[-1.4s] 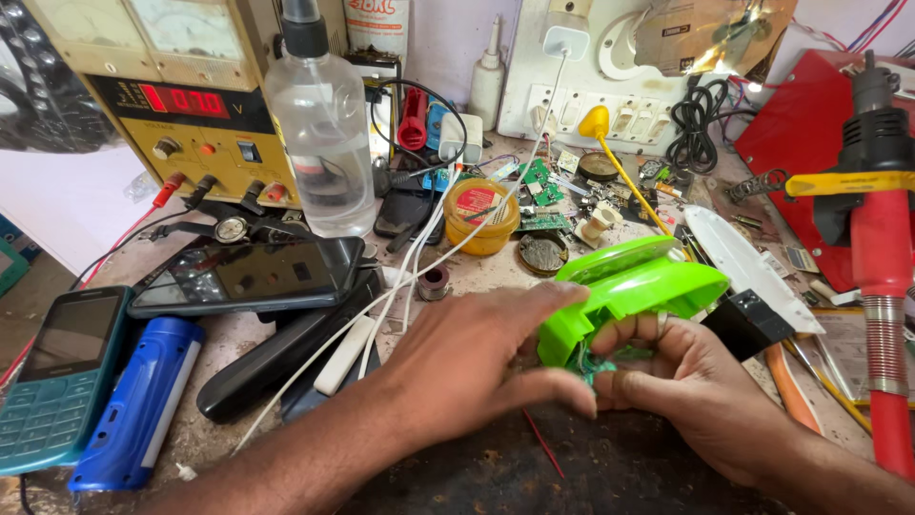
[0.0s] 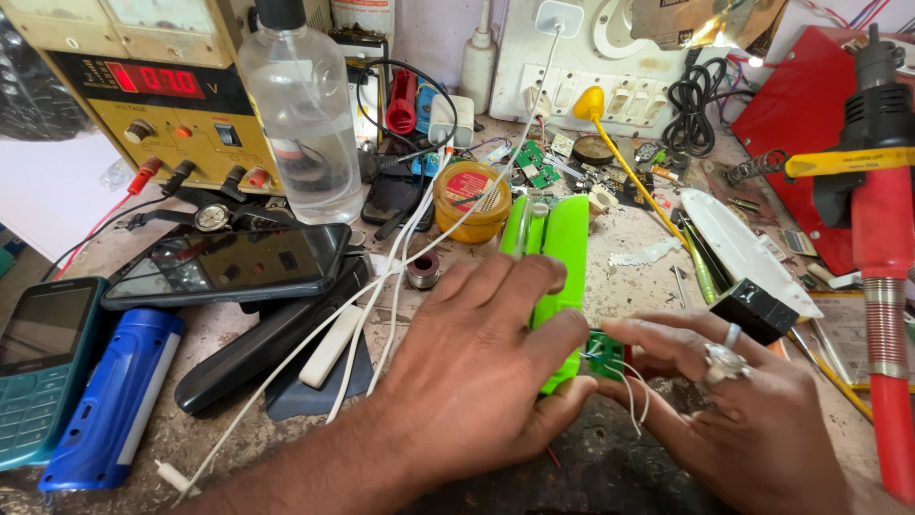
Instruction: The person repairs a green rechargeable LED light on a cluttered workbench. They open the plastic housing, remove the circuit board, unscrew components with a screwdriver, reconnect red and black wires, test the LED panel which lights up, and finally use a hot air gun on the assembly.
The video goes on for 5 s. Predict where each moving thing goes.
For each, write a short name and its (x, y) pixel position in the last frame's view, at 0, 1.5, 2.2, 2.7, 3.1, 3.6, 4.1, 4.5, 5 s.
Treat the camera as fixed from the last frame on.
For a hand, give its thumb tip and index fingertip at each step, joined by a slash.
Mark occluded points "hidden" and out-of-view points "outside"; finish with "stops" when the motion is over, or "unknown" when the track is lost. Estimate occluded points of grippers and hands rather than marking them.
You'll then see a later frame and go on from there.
green folding LED lamp: (558, 272) (573, 278) (574, 275) (576, 273) (575, 272) (574, 271) (571, 269) (575, 286) (574, 284)
small green circuit board with white wires: (605, 355) (603, 372) (592, 372) (595, 364) (594, 364) (589, 355) (593, 349) (595, 356) (590, 360)
left hand: (585, 391)/(572, 335) (572, 419)/(583, 336) (583, 418)/(567, 331) (572, 403)/(569, 323) (568, 401)/(565, 327) (569, 404)/(563, 323) (571, 397)/(557, 321) (563, 400)/(571, 343) (565, 399)/(577, 336)
right hand: (613, 394)/(618, 331) (628, 356)/(592, 336) (624, 376)/(593, 340) (632, 360)/(597, 328) (639, 353)/(596, 335) (621, 388)/(607, 342) (625, 396)/(620, 341) (612, 404)/(619, 347) (611, 395)/(603, 353)

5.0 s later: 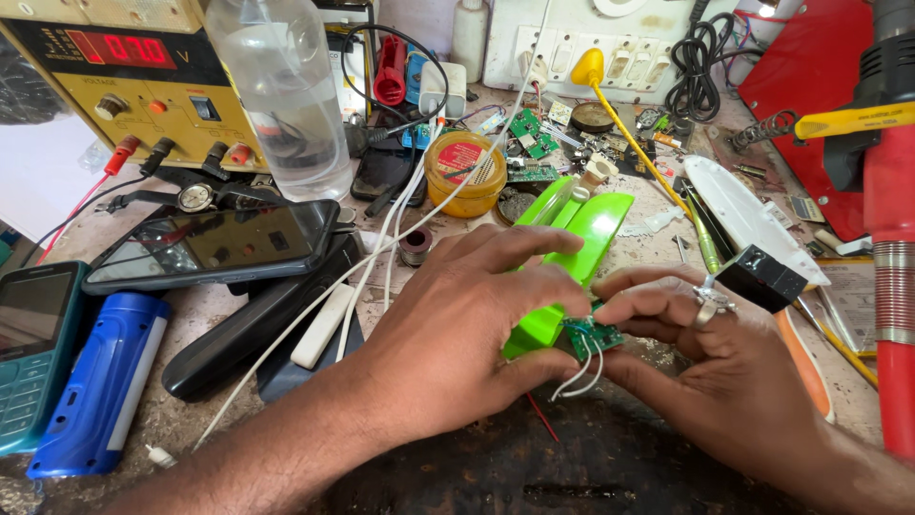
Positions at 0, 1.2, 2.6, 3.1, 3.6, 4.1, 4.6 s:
green folding LED lamp: (572, 257) (572, 251) (550, 260) (561, 259) (556, 276) (533, 254) (519, 255)
small green circuit board with white wires: (590, 335) (584, 334) (569, 349) (588, 375) (603, 389) (609, 362) hidden
left hand: (564, 374)/(576, 310) (556, 373)/(563, 316) (515, 246)/(501, 222) (534, 251)/(512, 242) (532, 247)/(521, 192) (481, 263)/(500, 180) (461, 263)/(489, 184)
right hand: (611, 369)/(603, 327) (614, 371)/(597, 308) (596, 320)/(591, 261) (588, 348)/(592, 265) (621, 365)/(582, 317) (610, 322)/(604, 291) (589, 362)/(585, 340)

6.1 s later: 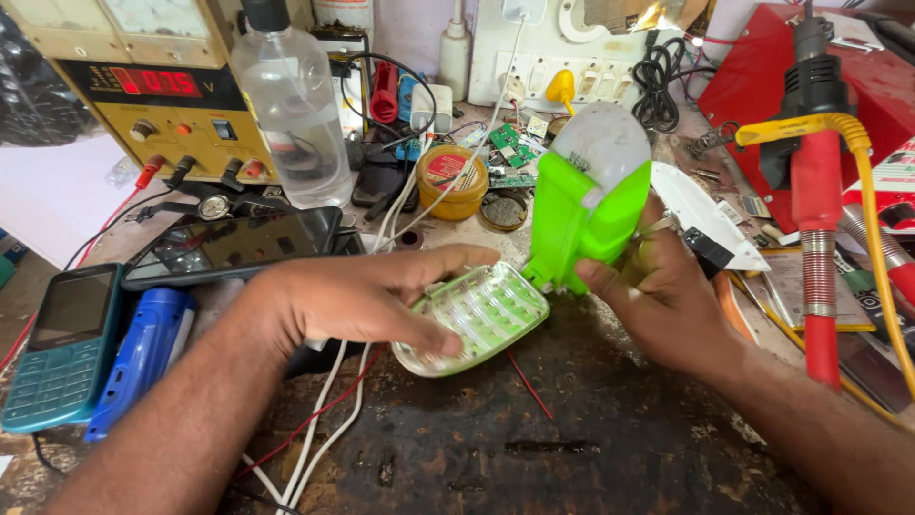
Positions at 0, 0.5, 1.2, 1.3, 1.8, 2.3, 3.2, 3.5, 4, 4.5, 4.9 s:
green folding LED lamp: (572, 229) (564, 222) (553, 225) stops
black rectangular battery: (706, 252) (706, 252) (659, 276) (646, 281) (609, 338) stops
left hand: (465, 355)/(512, 267) (525, 342)/(502, 244) (510, 336)/(491, 248) (512, 335)/(495, 243) (509, 334)/(483, 255) (508, 300)/(478, 236) (380, 128)/(405, 165) (339, 109)/(380, 148) (346, 111)/(383, 149) (414, 139)/(429, 177) (500, 214)/(489, 237)
right hand: (587, 271)/(601, 200) (575, 265)/(610, 235) (664, 309)/(653, 251) (663, 323)/(663, 260) (690, 226)/(699, 215) (721, 231)/(721, 230) (785, 203)/(777, 187) outside/(912, 113) (785, 279)/(795, 264) (746, 295)/(754, 287) (899, 313)/(899, 322)

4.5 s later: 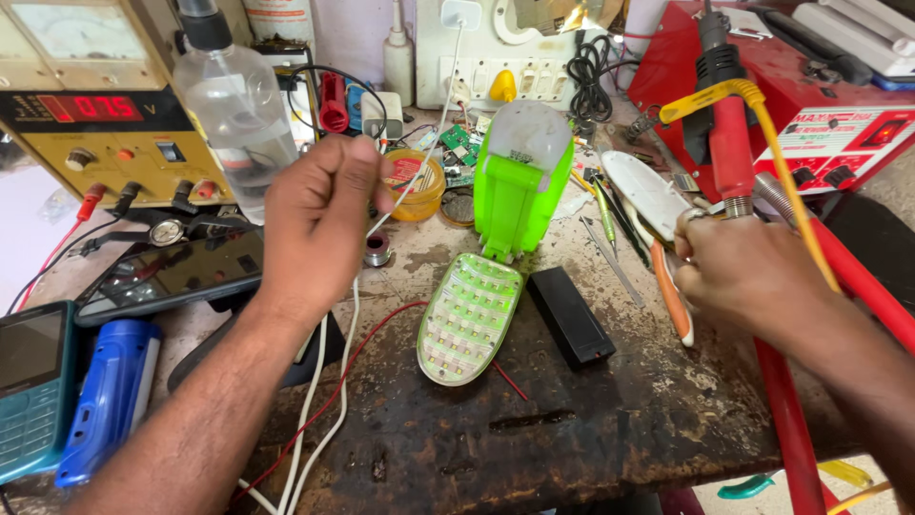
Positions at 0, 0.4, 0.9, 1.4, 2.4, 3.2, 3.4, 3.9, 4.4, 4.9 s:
green folding LED lamp: (512, 215) (512, 215) (512, 215) (520, 211) (585, 182) (585, 186) (582, 188) (571, 174) stops
green-handled screwdriver: hidden (731, 253) (482, 239) (697, 155) (679, 139) (739, 104) (627, 169) (567, 213) stops
left hand: (369, 147)/(387, 182) (460, 211)/(452, 234) (485, 245)/(479, 213) (545, 354)/(453, 257) (503, 296)/(472, 214) (501, 306)/(475, 225) (501, 308)/(477, 227) (498, 308)/(473, 230) (498, 310)/(503, 244) (522, 311)/(498, 234)
right hand: (689, 264)/(695, 257) (814, 264)/(815, 272) (551, 291)/(551, 259) (644, 185)/(678, 100) (603, 144)/(626, 123) (704, 121)/(713, 75) (641, 167)/(652, 120) (573, 211)/(588, 162) (574, 206)/(598, 148) (562, 208)/(585, 171)

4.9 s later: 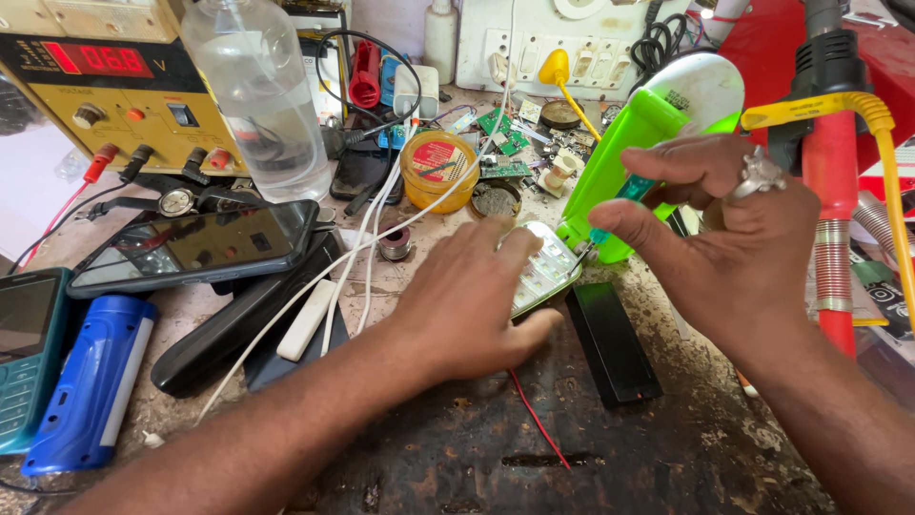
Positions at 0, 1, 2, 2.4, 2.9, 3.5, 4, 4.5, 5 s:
green folding LED lamp: (618, 175) (621, 192) (628, 188) (627, 204) (633, 206) (631, 196) (606, 239) (606, 239) (599, 236)
green-handled screwdriver: (612, 217) (595, 216) (611, 241) (610, 230) (616, 228) (653, 194) (609, 196) (558, 169) (573, 182)
left hand: (549, 320)/(531, 233) (555, 300)/(556, 255) (567, 291)/(563, 280) (569, 294)/(562, 280) (571, 296)/(560, 281) (571, 278)/(556, 267) (460, 245)/(463, 242) (452, 231)/(466, 211) (563, 313)/(534, 238)
right hand: (609, 211)/(642, 171) (622, 194)/(602, 158) (630, 211)/(625, 175) (640, 213)/(621, 170) (653, 208)/(631, 174) (672, 185)/(690, 129) (626, 188)/(655, 227) (555, 151)/(565, 93) (568, 162)/(588, 100)

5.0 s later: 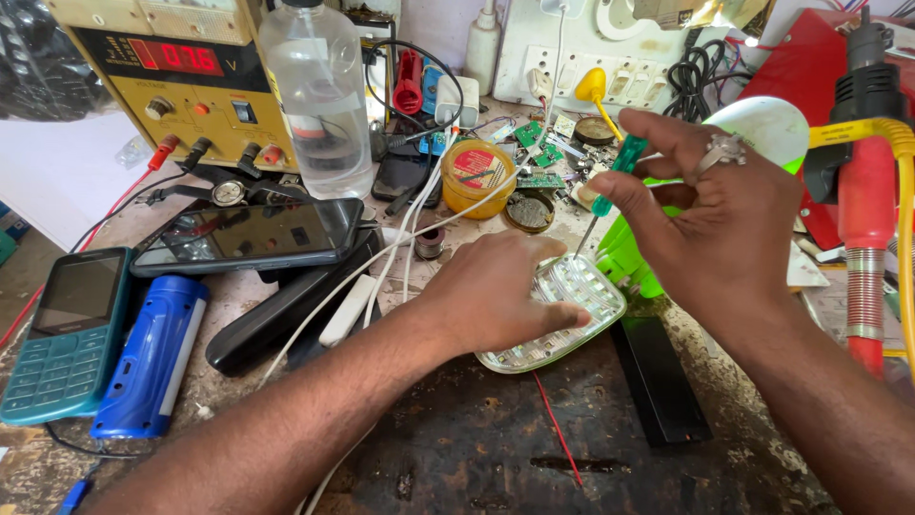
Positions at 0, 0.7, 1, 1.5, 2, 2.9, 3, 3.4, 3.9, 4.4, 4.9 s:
green folding LED lamp: (629, 250) (625, 254) (627, 249) (624, 254) (620, 250) (623, 252) (621, 258) (626, 254) (627, 252) (637, 251) (625, 273)
green-handled screwdriver: (606, 196) (598, 209) (596, 199) (592, 214) (587, 201) (582, 206) (585, 217) (587, 204) (593, 201) (618, 208) (574, 278)
left hand: (586, 324)/(560, 249) (576, 329)/(556, 256) (577, 325)/(556, 246) (562, 302)/(555, 251) (526, 263)/(545, 256) (558, 264)/(555, 253) (557, 263)/(554, 254) (559, 264)/(554, 254) (558, 267)/(550, 257) (482, 248)/(489, 247) (522, 298)/(509, 263)
right hand: (602, 177)/(626, 118) (604, 172)/(624, 150) (619, 163)/(603, 122) (592, 180)/(592, 154) (602, 181)/(590, 134) (592, 195)/(573, 159) (580, 192)/(570, 159) (605, 174)/(587, 140) (619, 167)/(601, 141) (651, 157)/(641, 134) (593, 240)/(602, 205)

